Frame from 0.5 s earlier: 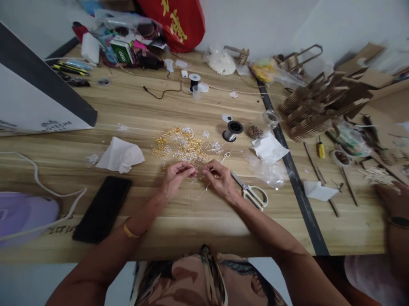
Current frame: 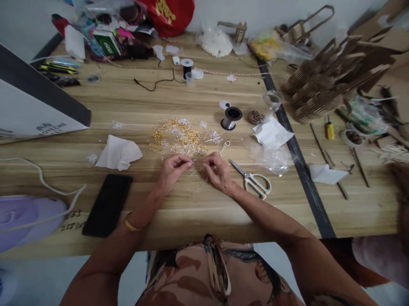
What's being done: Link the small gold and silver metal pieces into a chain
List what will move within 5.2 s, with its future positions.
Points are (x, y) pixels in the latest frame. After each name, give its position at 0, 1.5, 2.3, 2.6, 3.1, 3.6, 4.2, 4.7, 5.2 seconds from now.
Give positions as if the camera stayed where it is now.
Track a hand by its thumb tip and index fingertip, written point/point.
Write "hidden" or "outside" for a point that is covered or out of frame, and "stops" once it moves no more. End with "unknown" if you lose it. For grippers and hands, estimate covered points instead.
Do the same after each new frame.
left hand: (196, 164)/(192, 164) (198, 186)/(197, 189) (199, 179)/(199, 180) stops
right hand: (204, 165)/(205, 167) (210, 180)/(210, 183) (206, 185)/(204, 186) (206, 186)/(205, 187) stops

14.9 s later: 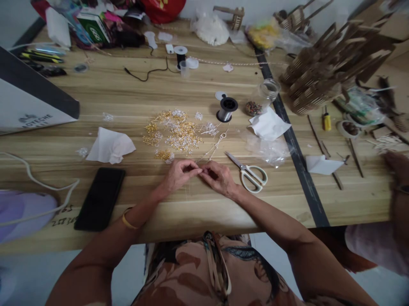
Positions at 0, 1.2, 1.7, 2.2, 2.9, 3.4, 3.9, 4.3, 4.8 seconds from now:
left hand: (202, 171)/(199, 174) (199, 169)/(197, 170) (195, 166)/(192, 168) (195, 169)/(191, 171) (197, 169)/(193, 170) (196, 169)/(194, 170) (200, 172)/(198, 172) stops

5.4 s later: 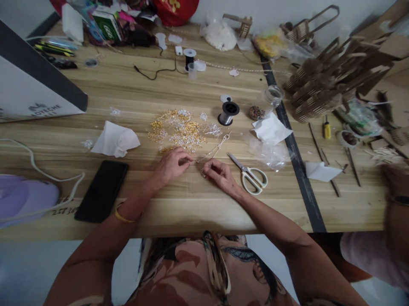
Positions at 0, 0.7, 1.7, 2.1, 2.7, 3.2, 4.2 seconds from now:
left hand: (192, 162)/(193, 163) (190, 165)/(191, 169) (202, 167)/(201, 164) (202, 167)/(202, 163) (200, 167)/(204, 165) stops

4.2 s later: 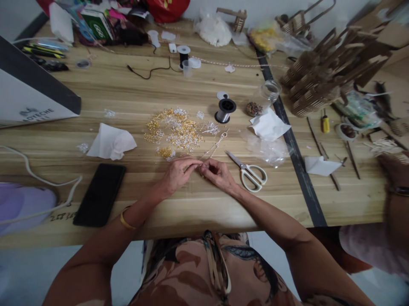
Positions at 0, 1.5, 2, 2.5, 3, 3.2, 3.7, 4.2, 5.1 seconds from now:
left hand: (197, 165)/(204, 165) (199, 166)/(199, 167) (198, 165)/(198, 167) (200, 166)/(200, 168) (202, 170)/(201, 169) (203, 169)/(201, 170) (204, 167)/(200, 167) (205, 165)/(200, 164) (207, 158)/(203, 158)
right hand: (200, 169)/(203, 173) (200, 169)/(203, 172) (203, 167)/(204, 168) (201, 170)/(203, 172) (201, 169)/(202, 171) (203, 165)/(204, 166) (207, 164)/(204, 160) (215, 160)/(209, 161) (206, 158)/(201, 157)

